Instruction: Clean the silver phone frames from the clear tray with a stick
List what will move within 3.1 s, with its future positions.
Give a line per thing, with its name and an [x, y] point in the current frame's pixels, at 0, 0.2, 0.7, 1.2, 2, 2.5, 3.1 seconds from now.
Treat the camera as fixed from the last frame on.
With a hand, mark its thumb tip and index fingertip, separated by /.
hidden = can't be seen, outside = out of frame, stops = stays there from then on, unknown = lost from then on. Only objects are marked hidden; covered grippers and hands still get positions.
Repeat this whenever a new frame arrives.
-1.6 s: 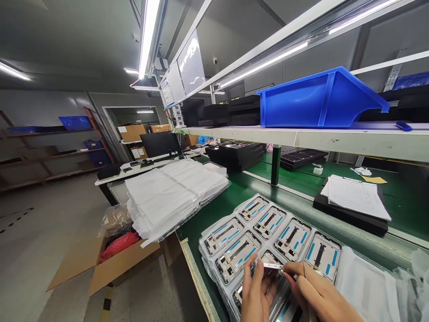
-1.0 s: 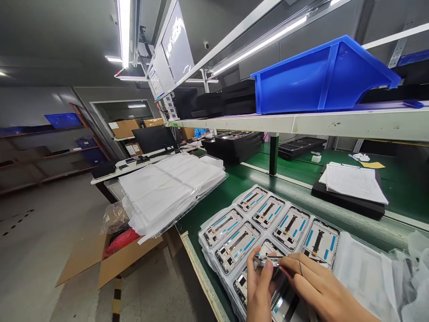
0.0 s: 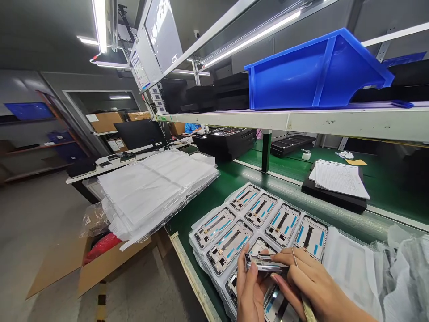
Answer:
silver phone frame: [268, 263] [268, 263] [268, 264] [272, 268] [278, 265] [284, 262] [283, 262]
cream cleaning stick: [304, 300] [306, 294] [305, 295] [297, 299] [294, 273] [287, 267] [291, 268]
left hand: [249, 260]/[244, 246] [250, 261]/[241, 245] [251, 263]/[244, 243] [244, 252]/[261, 243] [251, 250]/[274, 253] [251, 250]/[274, 245] [251, 251]/[277, 247]
right hand: [281, 273]/[283, 286] [282, 270]/[287, 282] [279, 273]/[286, 284] [283, 279]/[280, 284] [273, 268]/[264, 265] [274, 270]/[273, 280] [276, 273]/[273, 282]

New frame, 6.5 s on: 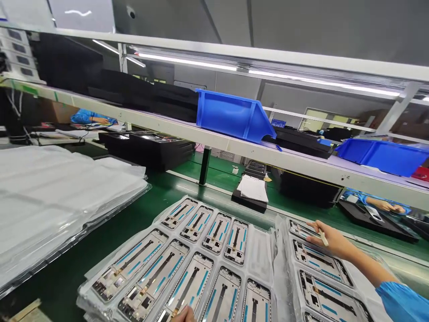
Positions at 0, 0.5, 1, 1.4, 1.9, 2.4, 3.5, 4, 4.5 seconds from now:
cream cleaning stick: [323, 238] [340, 250] [318, 273] [269, 302] [270, 290] [269, 296] [265, 288] [282, 270] hidden
silver phone frame: [257, 304] [257, 304] [257, 304] [257, 304] [257, 304] [257, 304] [257, 304] [266, 303] [241, 262]
right hand: [304, 236]/[317, 234] [317, 240]/[337, 248] [296, 254]/[305, 259] [258, 288]/[261, 291] [263, 285]/[263, 285] [265, 291]/[261, 290] [254, 287]/[259, 285] [258, 276]/[271, 271] [251, 250]/[266, 252]

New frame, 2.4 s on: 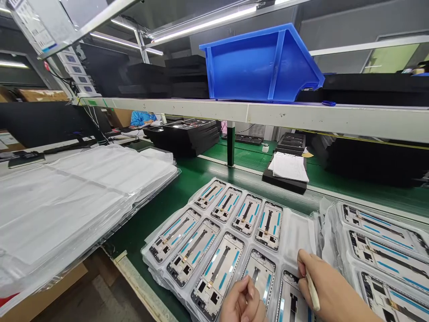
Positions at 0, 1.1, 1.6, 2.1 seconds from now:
cream cleaning stick: [312, 289] [306, 281] [334, 275] hidden
silver phone frame: [294, 302] [294, 302] [309, 308] [274, 250]
left hand: [246, 275]/[250, 296] [246, 277]/[252, 294] [243, 273]/[246, 290] [252, 276]/[242, 258]
right hand: [306, 281]/[301, 280] [292, 276]/[298, 276] [296, 276]/[316, 270] [287, 239]/[308, 243]

